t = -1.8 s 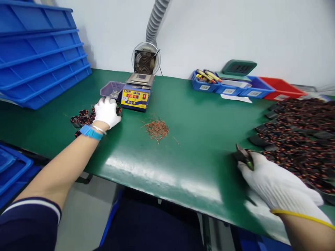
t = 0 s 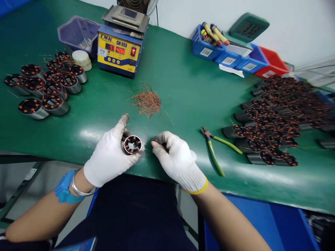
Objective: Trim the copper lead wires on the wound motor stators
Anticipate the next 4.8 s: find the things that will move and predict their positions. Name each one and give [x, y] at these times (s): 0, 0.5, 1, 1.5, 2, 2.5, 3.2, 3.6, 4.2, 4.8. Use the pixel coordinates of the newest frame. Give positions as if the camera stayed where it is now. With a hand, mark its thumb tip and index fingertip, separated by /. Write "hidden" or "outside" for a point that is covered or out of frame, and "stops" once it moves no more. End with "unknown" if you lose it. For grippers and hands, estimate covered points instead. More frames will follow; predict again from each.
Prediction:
copper-wound motor stator: [132, 145] [132, 145] [133, 145] [133, 145] [131, 147] [132, 147] [131, 149] [134, 152] [137, 154] [139, 151]
left hand: [139, 149]/[128, 114] [139, 149]/[131, 117] [139, 151]/[135, 133] [124, 151]/[115, 156] [132, 153]/[133, 138] [128, 153]/[119, 149] [131, 161]/[131, 135] [134, 155]/[140, 149] [138, 152]/[141, 151] [137, 153]/[141, 149]
right hand: [155, 143]/[155, 145] [148, 144]/[140, 136] [141, 154]/[143, 139] [144, 152]/[144, 153] [144, 152]/[143, 153] [143, 152]/[143, 154] [142, 154]/[141, 156] [149, 157]/[146, 159] [151, 153]/[150, 141] [143, 153]/[149, 159]

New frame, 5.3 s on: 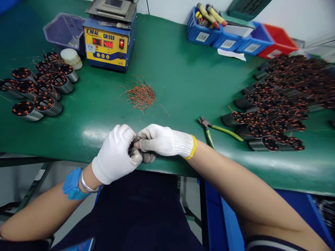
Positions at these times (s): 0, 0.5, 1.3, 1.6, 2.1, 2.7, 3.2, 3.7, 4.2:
green-handled cutting pliers: [211, 130] [211, 130] [211, 130] [211, 130] [211, 130] [211, 130] [211, 130] [212, 133] [154, 154]
copper-wound motor stator: [133, 146] [136, 158] [143, 179] [144, 178] [134, 152] [119, 141] [118, 127] stops
left hand: [134, 146]/[134, 145] [133, 162]/[145, 144] [134, 190]/[129, 194] [143, 174]/[143, 178] [142, 160]/[141, 141] [126, 144]/[124, 134] [122, 129]/[122, 130] [125, 124]/[124, 129] [125, 123]/[127, 125]
right hand: [131, 152]/[139, 154] [148, 166]/[153, 176] [159, 173]/[159, 183] [157, 181]/[166, 194] [150, 150]/[151, 155] [198, 135]/[192, 132] [192, 150]/[212, 124] [210, 139]/[214, 122] [154, 164]/[138, 146]

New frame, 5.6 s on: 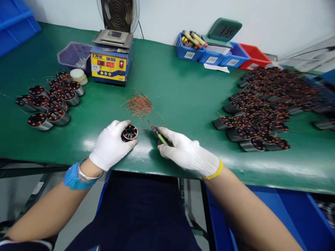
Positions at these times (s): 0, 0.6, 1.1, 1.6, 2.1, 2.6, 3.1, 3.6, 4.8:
green-handled cutting pliers: [161, 138] [165, 135] [165, 135] [165, 135] [165, 135] [165, 135] [165, 135] [165, 135] [165, 146]
copper-wound motor stator: [129, 133] [154, 151] [160, 154] [152, 158] [146, 150] [135, 152] [135, 154] [136, 152] [137, 153]
left hand: [136, 140]/[129, 122] [145, 159]/[139, 156] [131, 143]/[129, 154] [109, 133]/[116, 146] [141, 148]/[136, 141] [125, 128]/[123, 132] [141, 136]/[130, 119] [140, 141]/[125, 121] [144, 141]/[135, 122]
right hand: [160, 146]/[155, 130] [155, 155]/[150, 133] [159, 158]/[155, 135] [151, 163]/[149, 143] [144, 155]/[144, 140] [131, 161]/[140, 150] [130, 161]/[140, 152] [165, 166]/[175, 123] [175, 158]/[164, 134]

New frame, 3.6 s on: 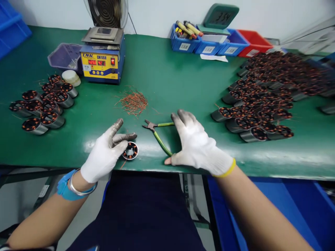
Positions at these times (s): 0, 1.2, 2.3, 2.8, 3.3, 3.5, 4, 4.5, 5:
green-handled cutting pliers: [159, 131] [159, 143] [151, 133] [146, 128] [149, 118] [132, 166] [215, 124] [200, 132] [201, 131]
copper-wound motor stator: [130, 151] [131, 152] [130, 151] [130, 151] [129, 151] [131, 151] [219, 121] stops
left hand: [132, 139]/[119, 121] [137, 139]/[129, 121] [132, 137]/[125, 121] [131, 138]/[125, 121] [118, 134]/[107, 115] [105, 132]/[96, 117] [178, 173]/[175, 138] [166, 120]/[150, 96] [58, 127]/[52, 123]
right hand: [162, 163]/[169, 119] [170, 154]/[158, 131] [164, 137]/[148, 122] [157, 130]/[144, 123] [161, 129]/[149, 113] [144, 173]/[132, 151] [210, 130]/[219, 119] [193, 133]/[201, 126] [181, 146]/[190, 131]

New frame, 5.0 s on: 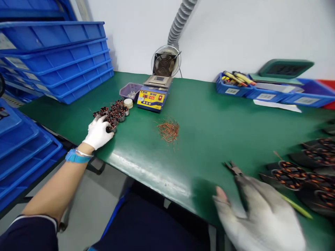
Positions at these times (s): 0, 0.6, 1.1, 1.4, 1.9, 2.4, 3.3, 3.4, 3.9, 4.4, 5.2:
copper-wound motor stator: [110, 128] [154, 165] [153, 164] [153, 163] [151, 162] [153, 163] [153, 166] [154, 166] [157, 168] [158, 167] [166, 185]
left hand: [113, 133]/[110, 129] [159, 173]/[153, 140] [161, 176]/[151, 138] [158, 171]/[149, 137] [157, 170]/[149, 137] [158, 171]/[154, 141] [157, 169]/[161, 164] [157, 169]/[161, 166] [158, 168]/[162, 168] [156, 175]/[163, 161] [160, 195]/[156, 193]
right hand: [216, 188]/[229, 176] [160, 170]/[166, 167] [166, 164]/[170, 156] [160, 157]/[158, 157] [156, 156]/[154, 158] [167, 163]/[164, 164] [164, 170]/[160, 170] [167, 172]/[162, 171] [178, 169]/[176, 163] [161, 170]/[164, 178] [178, 189]/[179, 202]

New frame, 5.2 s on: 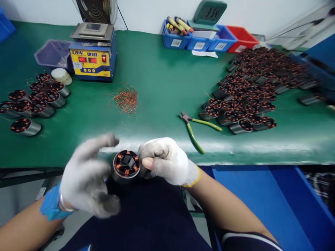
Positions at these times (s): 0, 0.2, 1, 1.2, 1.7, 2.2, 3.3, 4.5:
green-handled cutting pliers: [193, 125] [193, 125] [193, 125] [193, 125] [193, 125] [193, 125] [141, 145] [137, 142]
copper-wound motor stator: [126, 166] [130, 156] [124, 178] [123, 159] [119, 151] [111, 136] stops
left hand: [124, 177]/[122, 175] [127, 160]/[136, 145] [116, 179]/[128, 155] [127, 163]/[131, 148] [125, 153]/[124, 143] [115, 138]/[116, 140] [117, 132]/[119, 132] [117, 132]/[119, 133]
right hand: [140, 162]/[146, 171] [141, 161]/[148, 170] [136, 170]/[145, 178] [135, 154]/[140, 162] [144, 137]/[143, 142] [181, 146]/[191, 125] [141, 159]/[130, 149] [137, 155]/[130, 149]

